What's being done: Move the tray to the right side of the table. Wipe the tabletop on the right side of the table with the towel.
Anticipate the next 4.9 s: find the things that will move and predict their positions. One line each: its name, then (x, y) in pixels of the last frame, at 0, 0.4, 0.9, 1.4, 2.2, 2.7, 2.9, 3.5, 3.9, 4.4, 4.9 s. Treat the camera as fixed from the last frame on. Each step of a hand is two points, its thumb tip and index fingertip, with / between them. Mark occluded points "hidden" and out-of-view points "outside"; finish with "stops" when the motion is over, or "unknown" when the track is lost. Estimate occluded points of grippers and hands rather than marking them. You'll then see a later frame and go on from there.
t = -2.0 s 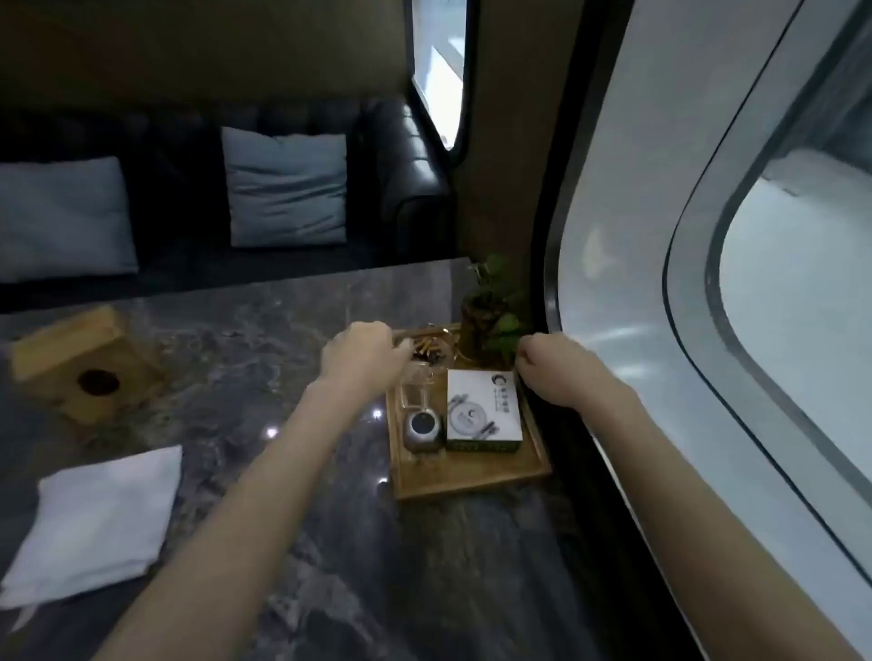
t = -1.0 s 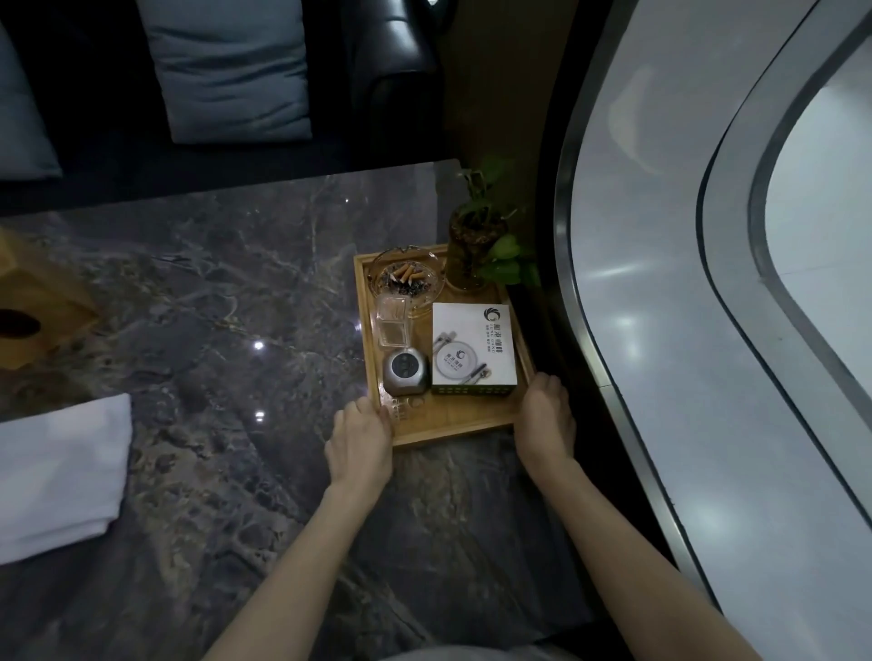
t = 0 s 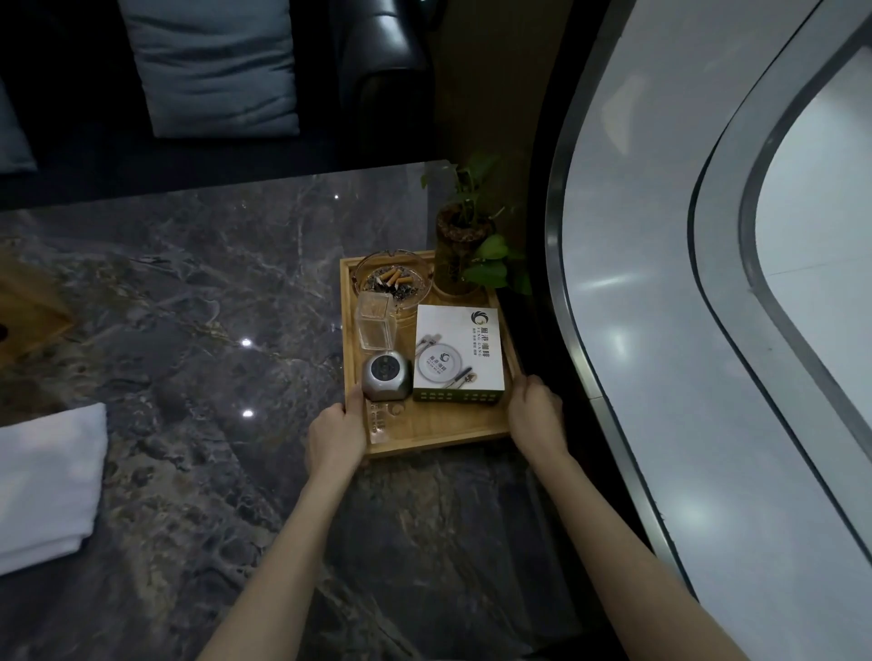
wooden tray with plant and tabletop items: (428, 350) (424, 348) (353, 323) (239, 366) (214, 412) (207, 416) stops
white folded towel: (38, 487) (38, 487) (38, 487) (38, 487) (38, 487) (38, 487) (38, 487) (38, 487) (38, 487) (27, 495) (4, 499)
left hand: (353, 379)/(363, 417) (348, 380)/(362, 417) (262, 370)/(286, 417) (123, 431)/(148, 454) (91, 476)/(127, 507) (85, 493)/(102, 500) (97, 485)/(105, 505) (79, 487)/(80, 509) outside outside outside
right hand: (524, 375)/(515, 394) (519, 364)/(509, 387) (457, 343)/(451, 358) (348, 370)/(349, 393) (307, 427)/(310, 449) (279, 442)/(308, 456) (281, 445)/(309, 459) (269, 422)/(289, 440) outside/(17, 413) (41, 465)/(64, 407) outside/(4, 433)

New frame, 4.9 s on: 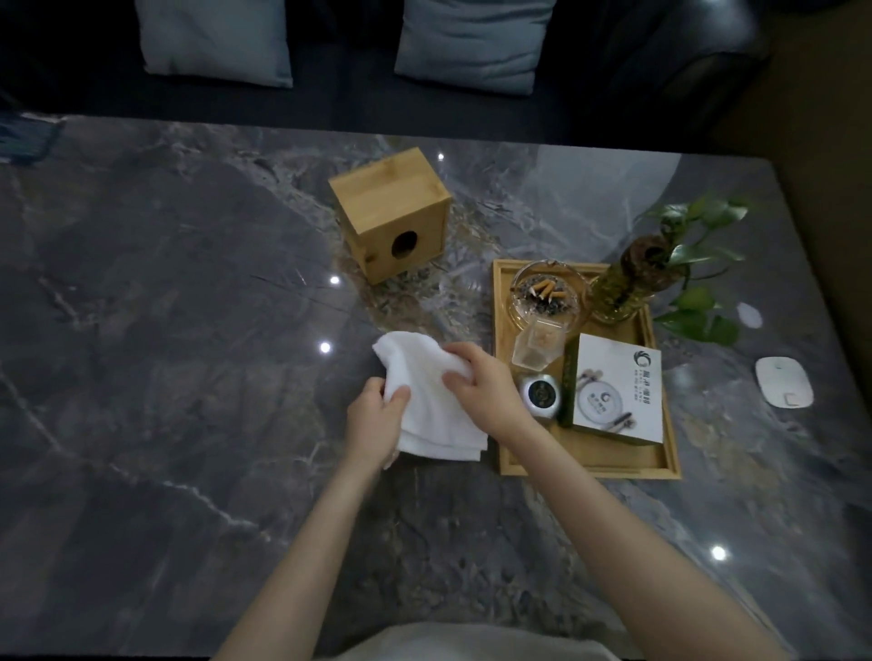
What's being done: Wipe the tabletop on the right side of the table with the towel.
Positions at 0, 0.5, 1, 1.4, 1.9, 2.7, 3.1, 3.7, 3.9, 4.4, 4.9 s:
white folded towel: (432, 397) (549, 371) (754, 436) outside (852, 282) (788, 269) (759, 270) (784, 267) (772, 254) (775, 290) (833, 327)
left hand: (405, 383)/(401, 389) (581, 310)/(582, 312) (708, 381)/(703, 382) (768, 364)/(747, 352) (728, 350)/(693, 315) (720, 358)/(691, 324) (723, 357)/(693, 321) (731, 352)/(687, 317) (720, 358)/(675, 328) (744, 357)/(696, 313) (762, 363)/(714, 331)
right hand: (448, 368)/(443, 342) (580, 355)/(555, 351) (830, 411)/(732, 396) outside (815, 282)/(803, 263) (736, 283)/(764, 248) (713, 287)/(729, 253) (751, 285)/(764, 252) (728, 267)/(747, 235) (747, 317)/(727, 285) (852, 311)/(810, 322)

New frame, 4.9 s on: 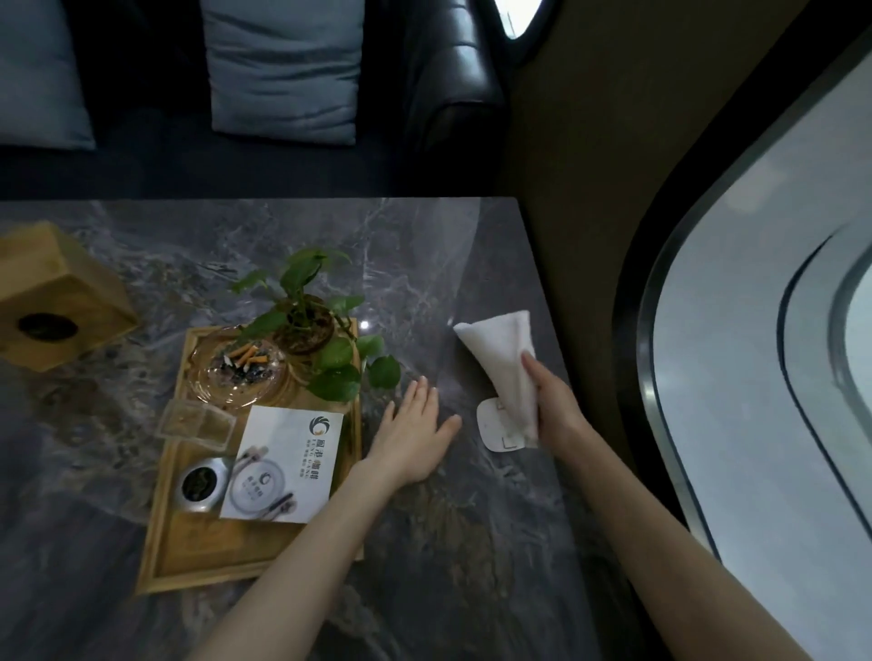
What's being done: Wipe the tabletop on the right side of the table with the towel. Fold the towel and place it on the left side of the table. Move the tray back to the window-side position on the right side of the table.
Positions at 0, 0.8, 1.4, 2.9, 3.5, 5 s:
white folded towel: (505, 368) (273, 463) (38, 491) (70, 486) stops
left hand: (457, 411)/(431, 379) (174, 439)/(239, 421) outside (26, 509)/(13, 462) (151, 532)/(143, 531) (140, 485)/(169, 505)
right hand: (516, 351)/(496, 363) (286, 419)/(255, 427) (69, 439)/(47, 451) (81, 509)/(100, 460) (350, 521)/(367, 504) (358, 462)/(349, 497)

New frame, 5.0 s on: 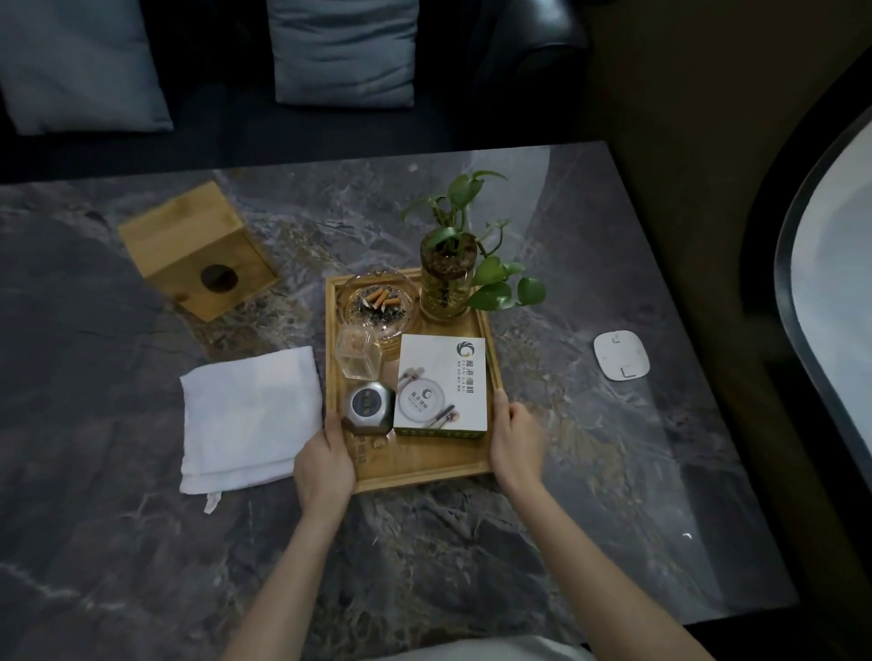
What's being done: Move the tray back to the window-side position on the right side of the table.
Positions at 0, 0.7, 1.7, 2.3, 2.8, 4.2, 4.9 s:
wooden tray with plant and tabletop items: (414, 375) (509, 334) (633, 373) (631, 373) (629, 373) (652, 342) (650, 314)
left hand: (327, 406)/(339, 429) (426, 369)/(446, 401) (565, 396)/(574, 433) (564, 403)/(548, 424) (568, 408)/(545, 427) (613, 438)/(573, 391) (629, 408)/(565, 364)
right hand: (502, 387)/(490, 420) (611, 351)/(593, 380) (729, 394)/(699, 418) (720, 410)/(719, 422) (718, 418)/(714, 420) (695, 452)/(717, 406) (679, 419)/(716, 373)

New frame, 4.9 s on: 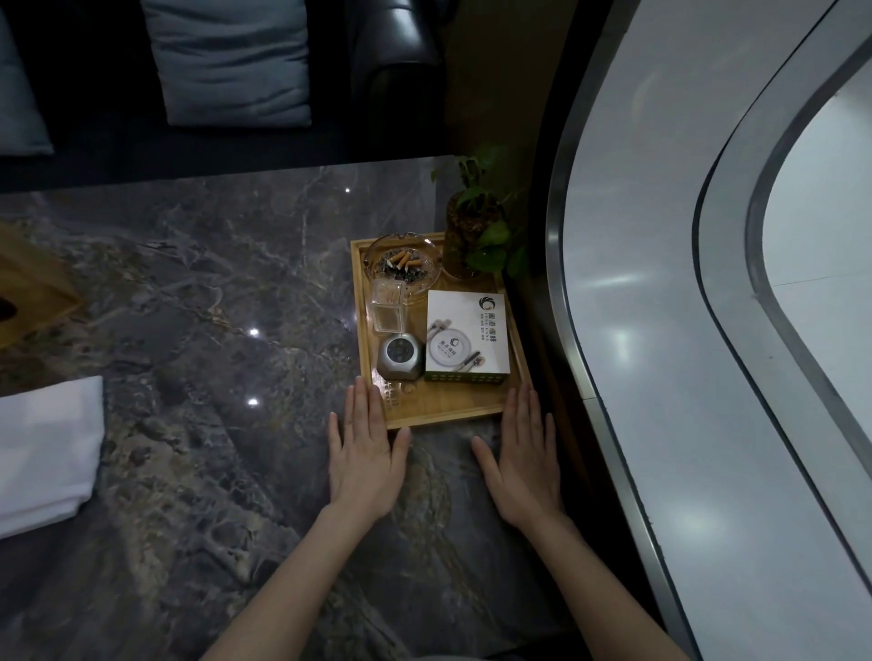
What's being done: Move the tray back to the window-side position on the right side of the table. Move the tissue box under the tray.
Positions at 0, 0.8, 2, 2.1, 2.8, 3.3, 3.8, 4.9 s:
wooden tissue box: (22, 286) (22, 286) (22, 286) (22, 286) (22, 286) (22, 286) (22, 286) (3, 282)
left hand: (410, 427)/(365, 383) (403, 410)/(369, 367) (400, 404)/(360, 343) (401, 405)/(362, 344) (415, 407)/(365, 346) (408, 402)/(364, 347) (319, 361)/(323, 361) outside
right hand: (475, 435)/(517, 384) (474, 419)/(514, 371) (476, 416)/(513, 371) (475, 414)/(515, 370) (478, 408)/(521, 369) (476, 399)/(519, 365) (341, 365)/(366, 376) outside/(19, 235)

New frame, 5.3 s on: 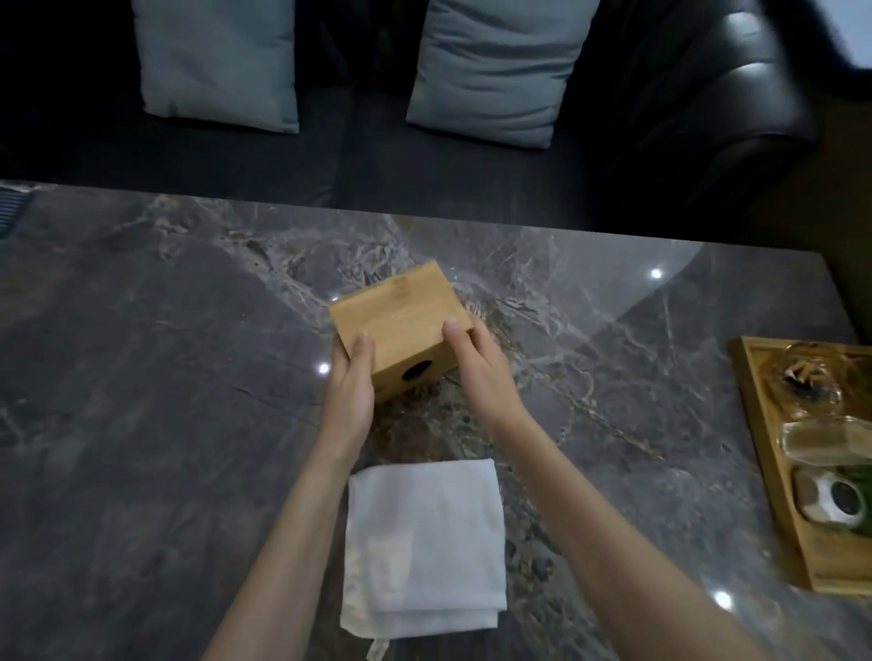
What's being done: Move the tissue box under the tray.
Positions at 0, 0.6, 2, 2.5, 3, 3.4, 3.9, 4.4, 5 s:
wooden tissue box: (402, 331) (490, 337) outside outside outside outside (767, 660) (756, 651) (784, 648)
left hand: (363, 329)/(359, 315) (522, 367)/(494, 348) outside outside outside outside outside outside outside
right hand: (451, 316)/(444, 302) (618, 370)/(586, 365) outside outside outside outside outside outside outside

